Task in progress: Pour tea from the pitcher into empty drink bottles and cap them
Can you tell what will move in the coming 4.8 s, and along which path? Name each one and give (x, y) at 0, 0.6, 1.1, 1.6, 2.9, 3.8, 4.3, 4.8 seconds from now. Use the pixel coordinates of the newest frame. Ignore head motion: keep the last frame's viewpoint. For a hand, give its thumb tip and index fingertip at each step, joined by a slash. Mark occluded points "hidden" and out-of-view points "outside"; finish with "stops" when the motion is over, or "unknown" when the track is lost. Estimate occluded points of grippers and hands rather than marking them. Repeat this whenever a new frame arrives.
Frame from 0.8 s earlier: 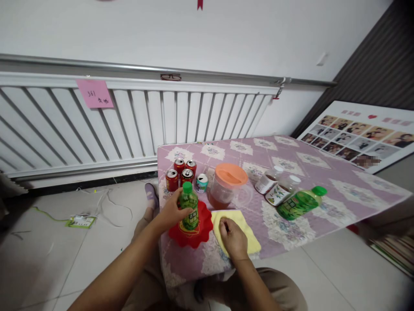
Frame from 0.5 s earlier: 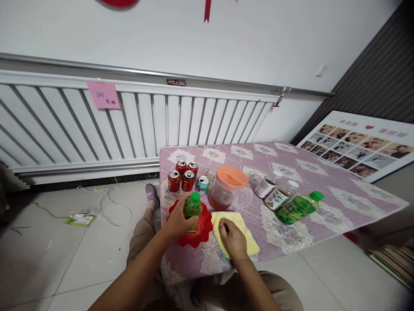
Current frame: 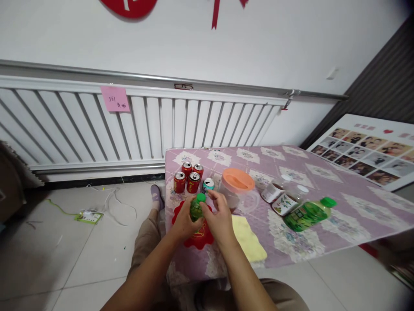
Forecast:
green bottle cap: (201, 198) (201, 196) (200, 197) (200, 196) (203, 197) (214, 196) (225, 232) hidden
right hand: (203, 202)/(207, 191) (199, 198)/(204, 188) (199, 199)/(199, 193) (197, 199)/(204, 192) (198, 202)/(199, 195) (209, 198)/(207, 193) (223, 236)/(222, 225) (220, 248)/(214, 239)

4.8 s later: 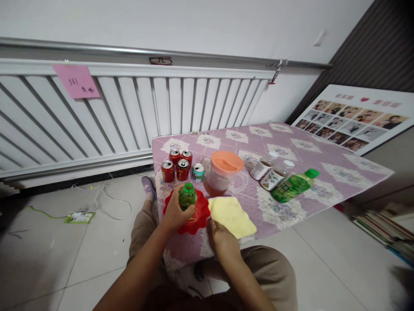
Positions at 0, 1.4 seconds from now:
right hand: (213, 229)/(208, 222) (245, 174)/(238, 180)

